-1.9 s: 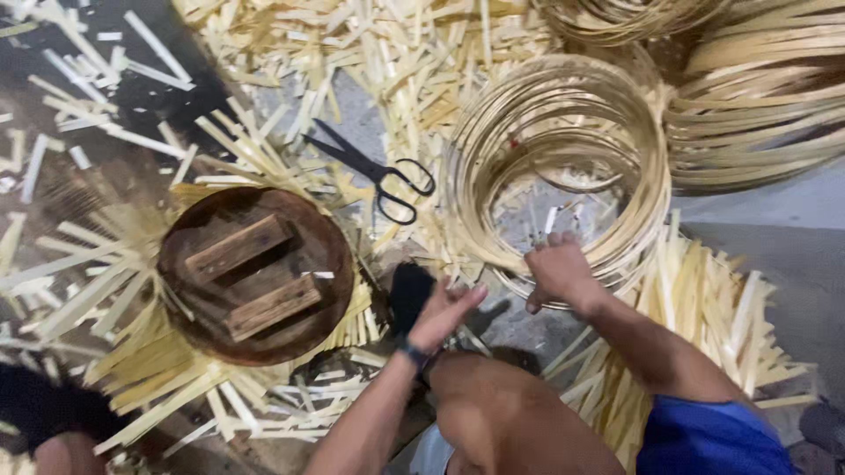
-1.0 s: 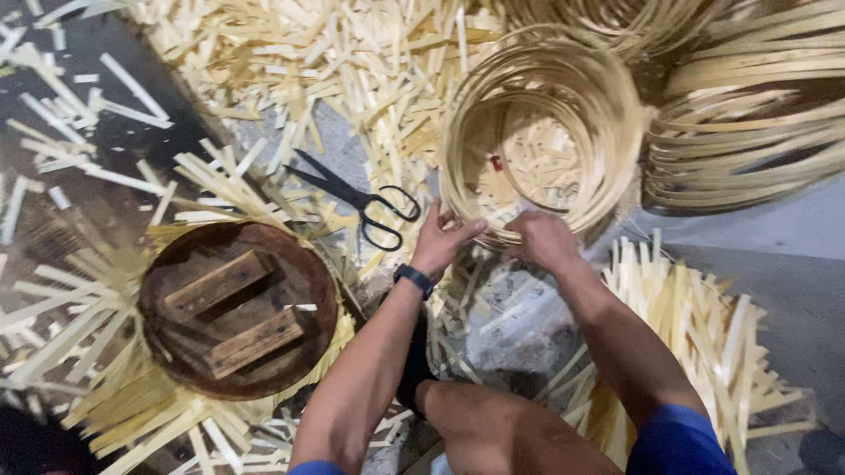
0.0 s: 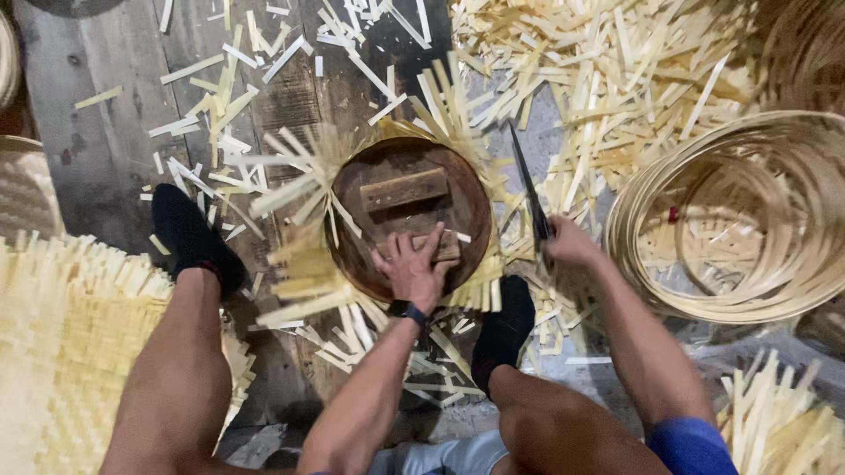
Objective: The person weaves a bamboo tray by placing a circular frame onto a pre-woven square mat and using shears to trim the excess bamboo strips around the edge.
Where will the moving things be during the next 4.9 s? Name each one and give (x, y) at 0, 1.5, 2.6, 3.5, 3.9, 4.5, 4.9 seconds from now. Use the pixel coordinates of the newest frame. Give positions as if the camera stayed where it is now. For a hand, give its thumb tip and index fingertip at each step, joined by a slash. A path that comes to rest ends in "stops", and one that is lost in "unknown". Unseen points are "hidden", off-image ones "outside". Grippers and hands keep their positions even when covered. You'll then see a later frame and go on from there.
black shears: (537, 218) (527, 193) (519, 195) (520, 200) (510, 200) (516, 169) (566, 217)
round wooden mold with bamboo tray: (408, 220) (414, 226) (418, 233) (416, 236) (421, 237) (422, 230) (418, 227)
left hand: (447, 268)/(439, 223) (449, 274)/(422, 241) (468, 273)/(421, 204) (438, 283)/(444, 220) (438, 291)/(447, 236) (427, 296)/(453, 243) (451, 274)/(445, 221)
right hand: (540, 246)/(548, 233) (543, 210)/(563, 215) (537, 213)/(556, 210) (537, 222)/(553, 212) (521, 210)/(538, 191) (520, 179)/(532, 175) (558, 224)/(563, 233)

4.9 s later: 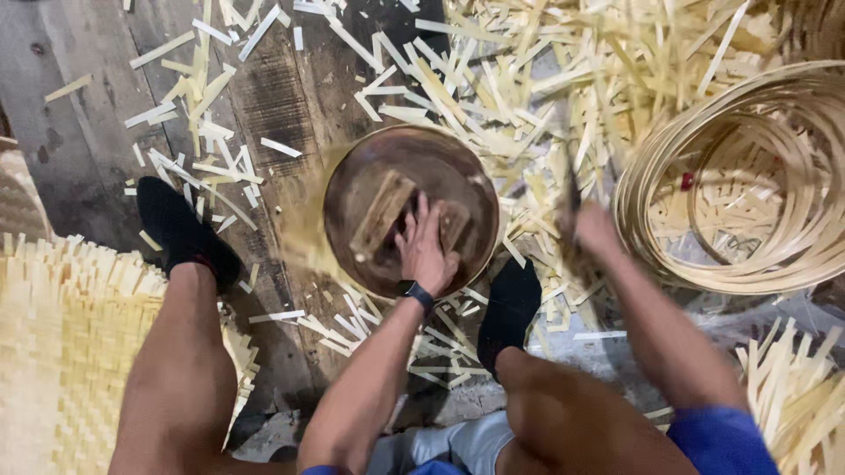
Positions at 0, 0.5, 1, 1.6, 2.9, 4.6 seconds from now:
black shears: (572, 191) (531, 179) (495, 168) (489, 166) (501, 173) (568, 146)
round wooden mold with bamboo tray: (412, 212) (414, 211) (413, 222) (403, 230) (413, 239) (415, 248)
left hand: (450, 259)/(441, 203) (460, 251)/(439, 191) (411, 268)/(434, 248) (433, 194)/(347, 223) (460, 268)/(405, 196) (461, 209)/(444, 160)
right hand: (563, 198)/(569, 207) (543, 207)/(559, 220) (517, 195)/(547, 179) (517, 200)/(546, 164) (531, 191)/(547, 180) (518, 229)/(527, 228)

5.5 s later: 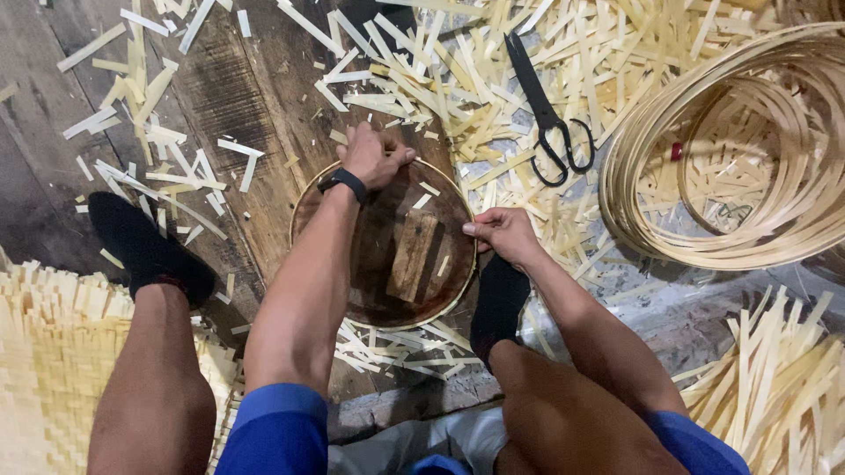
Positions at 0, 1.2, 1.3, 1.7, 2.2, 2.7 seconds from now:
round wooden mold with bamboo tray: (383, 240) (378, 213) (375, 205) (377, 200) (368, 196) (372, 230)
left hand: (412, 154)/(395, 155) (310, 261)/(301, 263) (342, 282)/(326, 281) (362, 289)/(356, 293) (354, 281)/(351, 283) (301, 295)/(327, 291)
right hand: (467, 228)/(471, 226) (466, 220)/(470, 215) (462, 223)/(466, 217) (463, 223)/(467, 220) (446, 226)/(460, 205) (397, 293)/(370, 251)

